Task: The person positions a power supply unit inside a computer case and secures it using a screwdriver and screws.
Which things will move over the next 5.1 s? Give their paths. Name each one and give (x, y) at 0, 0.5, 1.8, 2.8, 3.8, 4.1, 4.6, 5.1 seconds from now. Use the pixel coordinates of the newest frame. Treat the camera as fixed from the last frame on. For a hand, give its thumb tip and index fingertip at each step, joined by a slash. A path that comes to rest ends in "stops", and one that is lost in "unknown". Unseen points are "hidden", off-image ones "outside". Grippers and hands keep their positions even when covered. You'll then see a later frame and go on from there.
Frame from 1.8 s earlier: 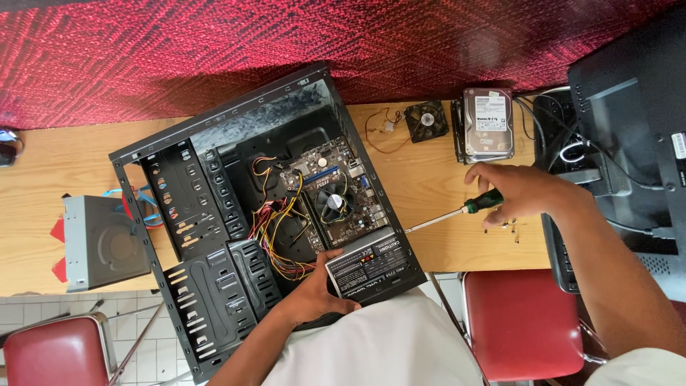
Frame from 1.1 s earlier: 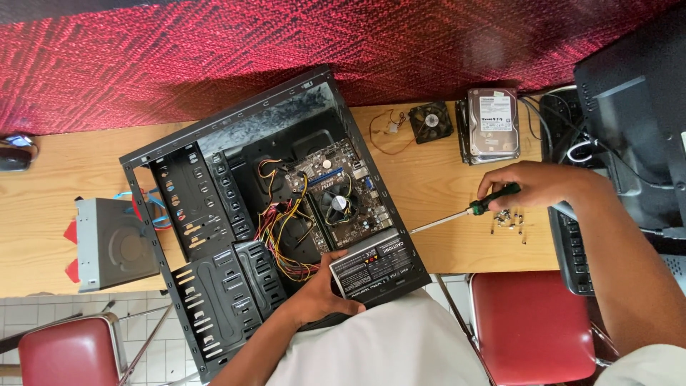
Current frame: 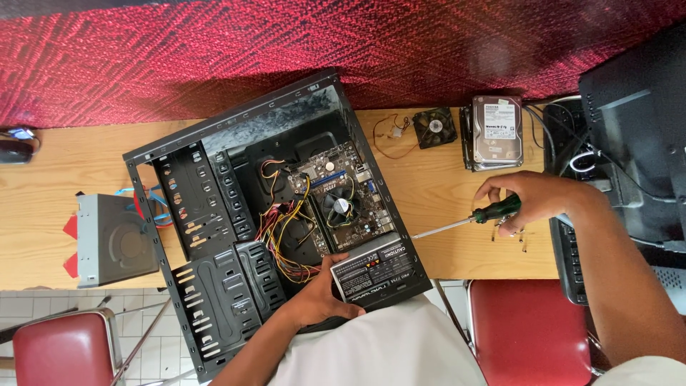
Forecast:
right hand: (504, 236)/(480, 205) (504, 223)/(497, 209) (508, 219)/(490, 198) (531, 190)/(514, 175) (542, 182)/(528, 176) (537, 172)/(536, 184) (548, 188)/(525, 173) (544, 179)/(538, 187)

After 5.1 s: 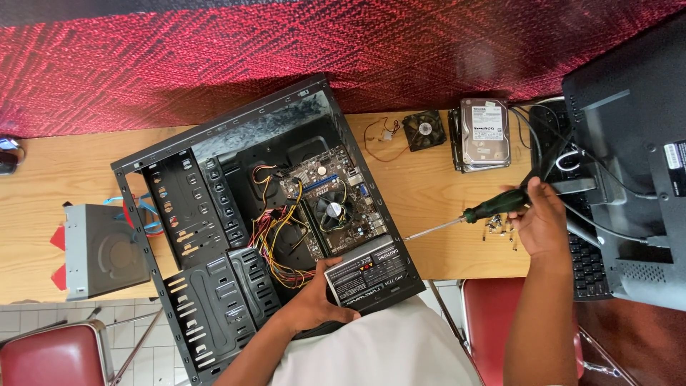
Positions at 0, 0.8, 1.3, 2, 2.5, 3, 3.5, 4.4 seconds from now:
right hand: (534, 180)/(528, 187) (534, 186)/(523, 188) (533, 194)/(514, 178) (535, 183)/(521, 194) (532, 188)/(513, 187) (539, 195)/(514, 169) (528, 184)/(514, 190) (531, 178)/(522, 198)

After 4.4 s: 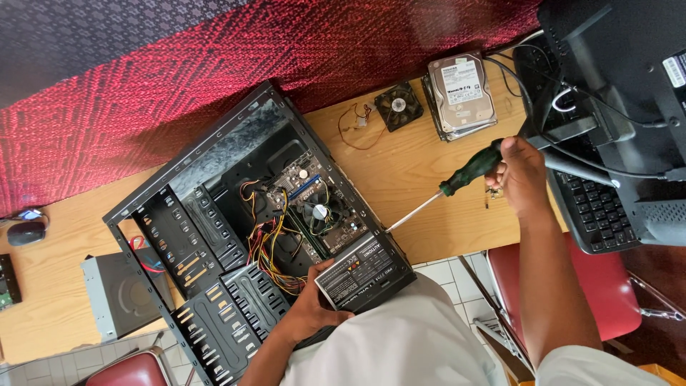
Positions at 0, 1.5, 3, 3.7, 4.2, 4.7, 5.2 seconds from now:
green-handled screwdriver: (448, 188) (505, 156) (468, 200) (453, 198) (448, 191) stops
right hand: (506, 138)/(504, 161) (568, 148)/(554, 146) (468, 210)/(463, 194) (453, 209)/(450, 191) (442, 200)/(452, 183) (438, 200)/(459, 195) (464, 200)/(459, 184)

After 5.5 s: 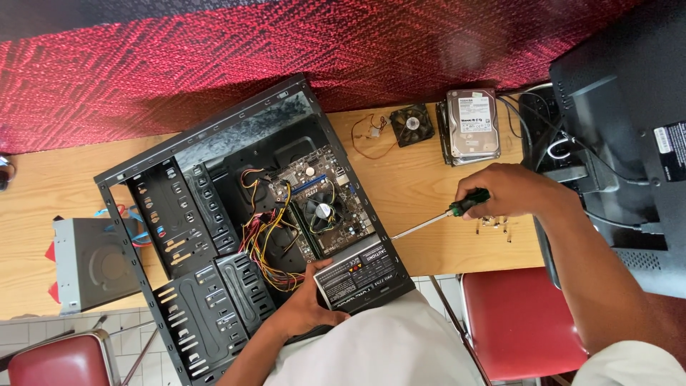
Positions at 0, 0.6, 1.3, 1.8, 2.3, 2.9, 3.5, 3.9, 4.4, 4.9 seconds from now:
green-handled screwdriver: (457, 209) (455, 207) (456, 205) (455, 211) (493, 187) (505, 225) (490, 211) (482, 216) (419, 236) (448, 238)
left hand: (346, 317)/(334, 264) (347, 318)/(333, 264) (347, 319)/(333, 265) (346, 317)/(332, 263) (345, 316)/(331, 263) (336, 294)/(332, 262) (337, 294)/(330, 261) (129, 271)/(93, 264) (194, 265)/(158, 270) (217, 249)/(193, 242)
right hand: (466, 219)/(462, 205) (469, 214)/(455, 197) (467, 207)/(469, 199) (466, 203)/(450, 199) (500, 195)/(484, 180) (495, 226)/(493, 225) (483, 213)/(490, 218) (448, 220)/(459, 214) (394, 239)/(403, 246) (413, 246)/(420, 240)

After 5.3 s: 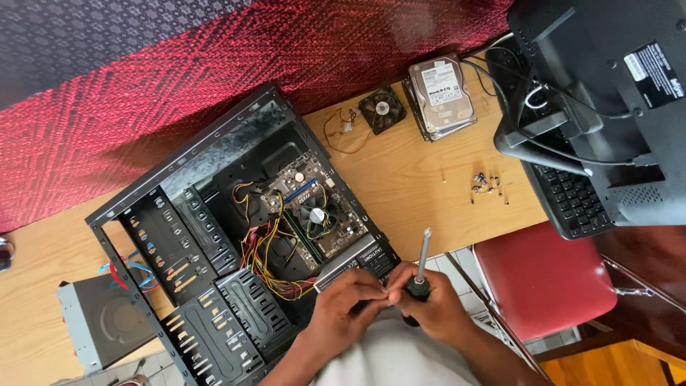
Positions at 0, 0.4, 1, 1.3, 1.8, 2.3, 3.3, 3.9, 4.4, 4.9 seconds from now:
green-handled screwdriver: (419, 281) (410, 277) (401, 292) (416, 289) (409, 291) (452, 249) (468, 220) stops
power supply unit with black label: (359, 268) (359, 268) (359, 268) (359, 268) (359, 268) (359, 268) (349, 282) (347, 287) (352, 278) (357, 275)
small silver screw: hidden (341, 287) (317, 301) (333, 303) (339, 290) (396, 236) (411, 247) (412, 253) (409, 254) hidden
left hand: (389, 307)/(387, 295) (347, 295)/(338, 290) (320, 313)/(311, 302) (335, 313)/(332, 306) (342, 297)/(345, 284) (351, 265)/(349, 258) (324, 294)/(318, 325) (323, 299)/(318, 328) (330, 294)/(315, 321) (349, 309)/(322, 323)
right hand: (391, 293)/(393, 298) (412, 291)/(399, 269) (404, 305)/(387, 284) (416, 310)/(401, 284) (413, 302)/(397, 289) (460, 254)/(437, 248) (454, 218)/(462, 217) (453, 227)/(461, 226) (451, 229)/(463, 221) (479, 236)/(461, 222)

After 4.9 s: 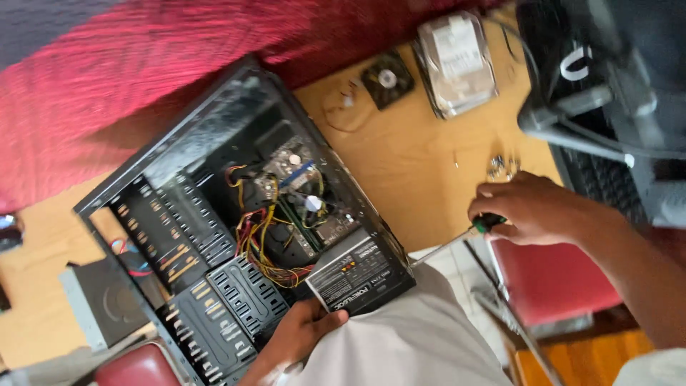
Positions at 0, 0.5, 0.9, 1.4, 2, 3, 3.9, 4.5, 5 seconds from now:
left hand: (346, 312)/(318, 325) (339, 315)/(332, 330) (342, 314)/(318, 333) (339, 315)/(318, 333) (336, 319)/(324, 334) (336, 320)/(311, 336) stops
right hand: (494, 238)/(474, 220) (504, 250)/(479, 224) (513, 225)/(493, 216) (494, 227)/(477, 211) (501, 228)/(489, 211) (504, 229)/(488, 208) (499, 231)/(488, 209) (488, 223)/(483, 219) (501, 241)/(495, 214)

